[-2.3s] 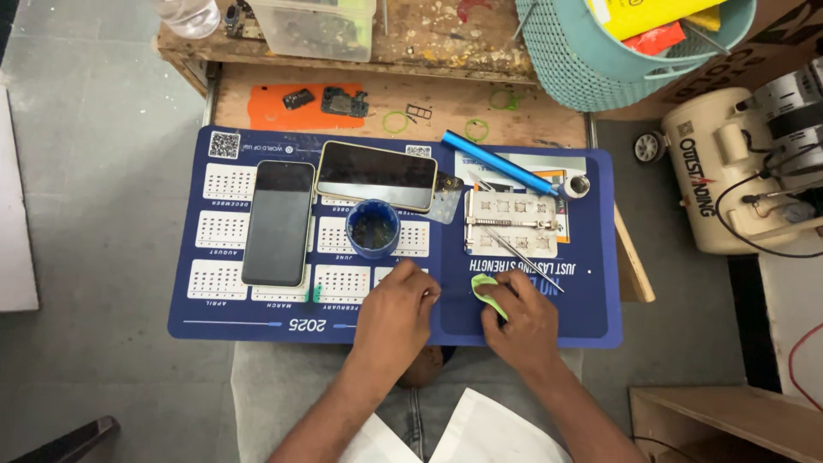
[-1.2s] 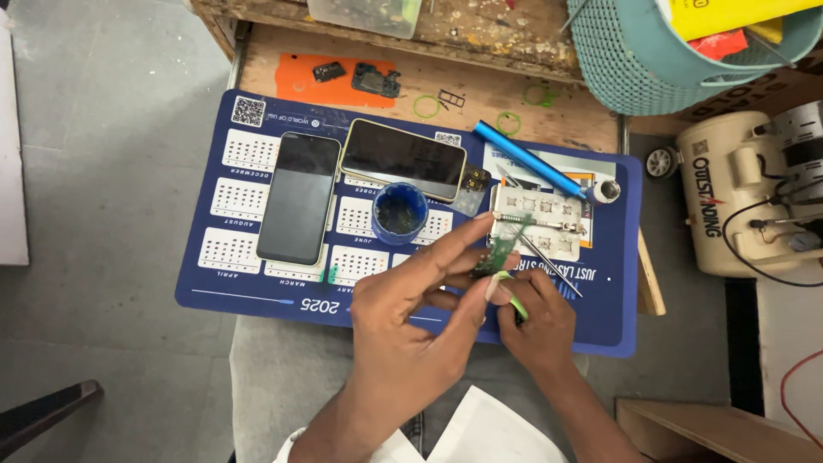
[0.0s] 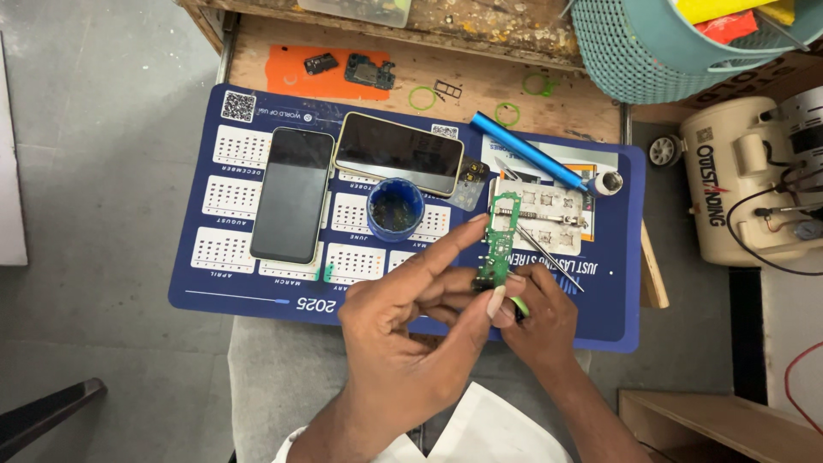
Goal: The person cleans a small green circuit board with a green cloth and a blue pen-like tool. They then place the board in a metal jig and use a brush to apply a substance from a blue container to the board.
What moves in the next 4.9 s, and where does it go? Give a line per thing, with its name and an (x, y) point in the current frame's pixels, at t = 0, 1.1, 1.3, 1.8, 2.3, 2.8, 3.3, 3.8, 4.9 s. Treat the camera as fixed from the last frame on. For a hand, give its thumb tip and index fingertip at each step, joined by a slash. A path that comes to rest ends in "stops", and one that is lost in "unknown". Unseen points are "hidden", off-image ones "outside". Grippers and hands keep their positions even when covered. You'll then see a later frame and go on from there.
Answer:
small green circuit board: (499, 240) (506, 249) (509, 254) (551, 307) (594, 301) (559, 325) (587, 324) (565, 310) (546, 305)
light green cloth: (519, 306) (525, 311) (525, 312) (524, 270) (604, 304) (601, 329) (626, 333) (608, 324) (597, 319)
left hand: (490, 297)/(478, 214) (496, 311)/(482, 219) (498, 314)/(486, 223) (516, 295)/(532, 273) (572, 317)/(565, 306) (540, 333)/(536, 324) (529, 334)/(529, 328) (535, 323)/(543, 301) (531, 325)/(512, 325)
right hand: (495, 300)/(504, 280) (492, 301)/(502, 284) (491, 302)/(502, 284) (523, 296)/(523, 278) (573, 326)/(582, 297) (562, 341)/(573, 317) (590, 344)/(606, 322) (574, 330)/(579, 313) (557, 322)/(567, 305)

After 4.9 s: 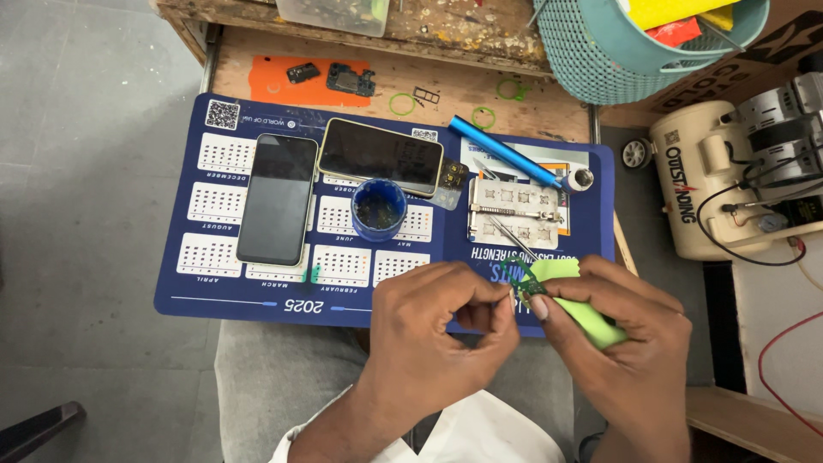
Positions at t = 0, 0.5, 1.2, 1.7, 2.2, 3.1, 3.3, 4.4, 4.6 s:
small green circuit board: (526, 284) (526, 281) (529, 284) (528, 286) (519, 303) (533, 303) (535, 304) (549, 312) (546, 310)
light green cloth: (574, 296) (574, 296) (572, 292) (570, 294) (569, 301) (573, 302) (573, 304) (600, 307) (599, 307)
left hand: (513, 301)/(496, 302) (510, 291)/(508, 285) (506, 298)/(507, 287) (510, 300)/(502, 298) (509, 306)/(500, 297) (510, 297)/(506, 294) (509, 301)/(505, 296) (521, 319)/(520, 307) (521, 317)/(515, 310)
right hand: (537, 302)/(546, 286) (537, 301)/(548, 283) (534, 303)/(546, 276) (534, 304)/(549, 280) (536, 314)/(556, 292) (534, 326)/(555, 302) (542, 326)/(561, 300) (575, 322)/(590, 305) (570, 322)/(587, 305)

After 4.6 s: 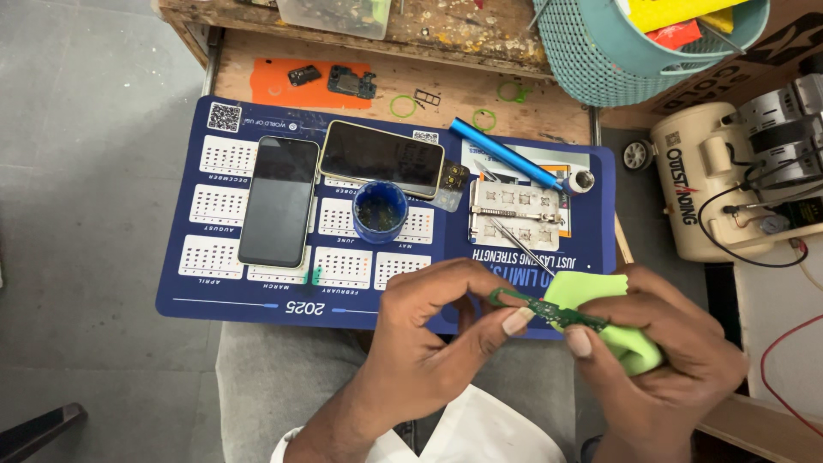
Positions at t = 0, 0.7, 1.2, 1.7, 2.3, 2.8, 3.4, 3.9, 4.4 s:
small green circuit board: (547, 311) (536, 312) (556, 291) (552, 281) (550, 280) (549, 280) (547, 281) stops
left hand: (522, 318)/(516, 311) (523, 320)/(512, 309) (506, 303)/(503, 294) (515, 299)/(512, 266) (507, 292)/(497, 264) (518, 287)/(514, 277) (518, 289)/(510, 281) (517, 293)/(509, 283) (512, 287)/(508, 281)
right hand: (571, 323)/(588, 306) (560, 318)/(577, 302) (582, 304)/(596, 295) (578, 295)/(585, 295) (578, 294)/(582, 299) (576, 295)/(585, 298) (572, 294)/(584, 293) (569, 294)/(581, 294) (565, 292)/(578, 285)

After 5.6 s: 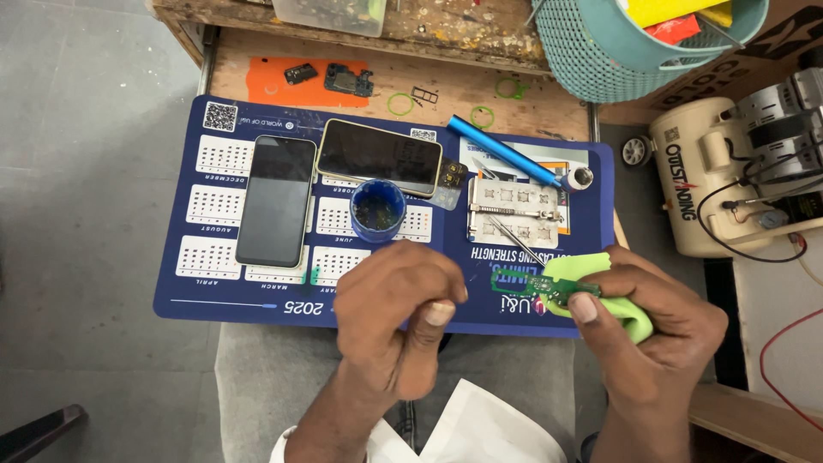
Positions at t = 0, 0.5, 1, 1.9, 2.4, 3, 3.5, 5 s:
small green circuit board: (543, 286) (546, 285) (545, 287) (521, 255) (450, 262) (457, 262) (446, 263) (448, 270)
light green cloth: (604, 298) (607, 299) (607, 299) (661, 247) (481, 262) (499, 266) (462, 262) (470, 266)
left hand: (454, 289)/(447, 293) (489, 285)/(464, 288) (482, 278)/(468, 228) (508, 288)/(493, 255) (449, 286)/(438, 258) (447, 272)/(441, 273) stops
right hand: (577, 296)/(577, 297) (583, 295)/(583, 295) (580, 298)/(582, 299) (615, 259)/(632, 239) (469, 272)/(469, 257) (487, 280)/(479, 266) (461, 290)/(456, 274) (467, 292)/(458, 264)

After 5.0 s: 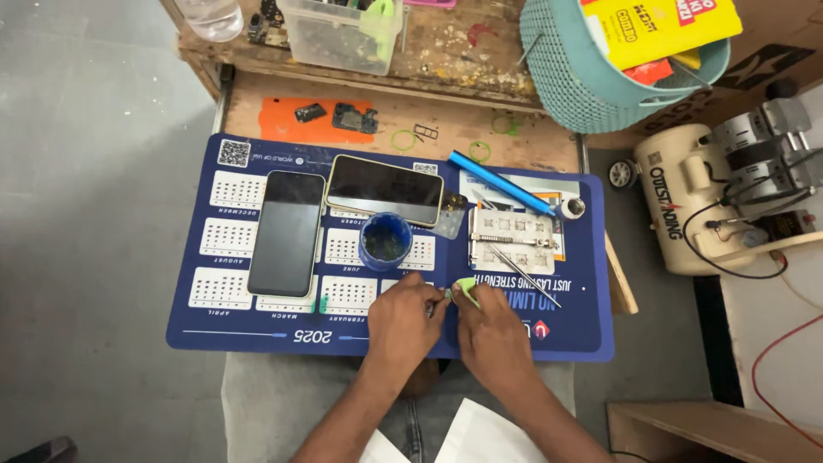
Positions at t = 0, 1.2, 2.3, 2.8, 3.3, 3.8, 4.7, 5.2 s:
small green circuit board: (446, 293) hidden (517, 283) (513, 281) stops
light green cloth: (467, 289) (496, 309) (494, 322) stops
left hand: (445, 301)/(440, 298) (445, 295)/(440, 289) (482, 301)/(476, 286) (475, 297)/(470, 284) stops
right hand: (465, 315)/(455, 288) (489, 321)/(477, 301) (480, 312)/(482, 302) (479, 313)/(481, 307) (479, 313)/(480, 304) stops

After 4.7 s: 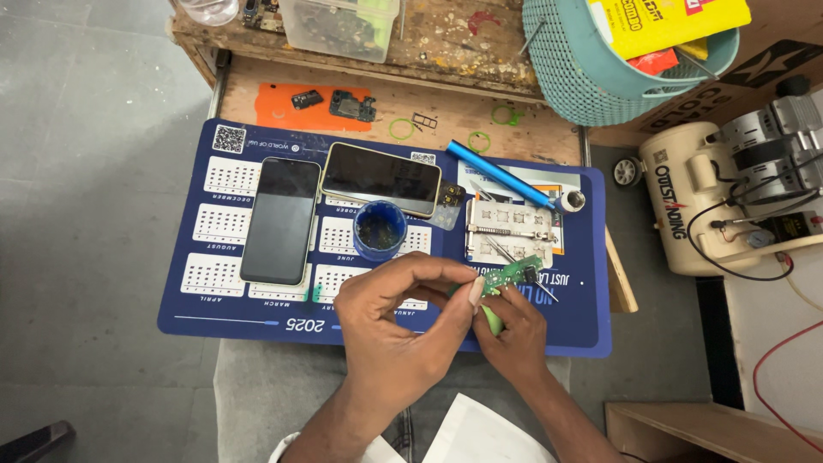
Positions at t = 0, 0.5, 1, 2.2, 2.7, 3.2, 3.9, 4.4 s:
small green circuit board: (509, 274) (510, 275) (511, 276) (511, 288) (514, 289) (520, 290) (518, 288) (507, 301)
left hand: (473, 285)/(469, 272) (473, 286)/(469, 273) (472, 287)/(468, 273) (465, 284)/(475, 268) (473, 298)/(490, 291) (478, 305)/(492, 281) (484, 309)/(493, 280) (496, 316)/(498, 298)

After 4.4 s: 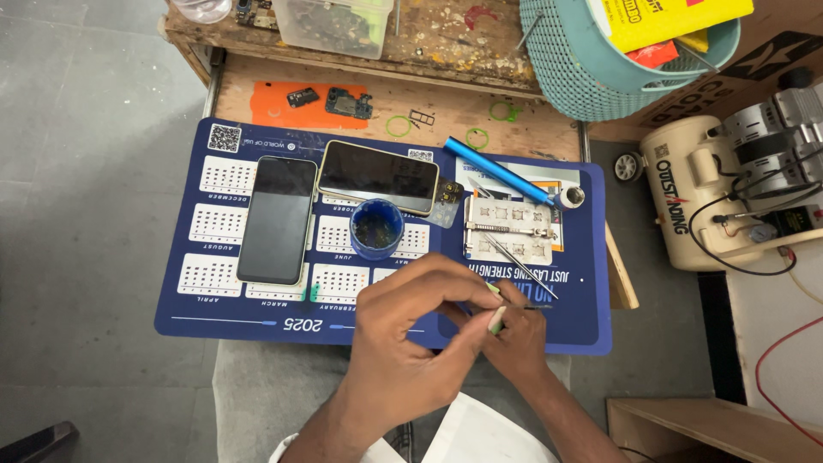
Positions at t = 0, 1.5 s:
small green circuit board: (504, 301) (373, 132)
light green cloth: (495, 322) (505, 294)
left hand: (493, 316)/(495, 298) (366, 151)/(355, 132)
right hand: (479, 322)/(482, 305) (501, 292)/(491, 287)

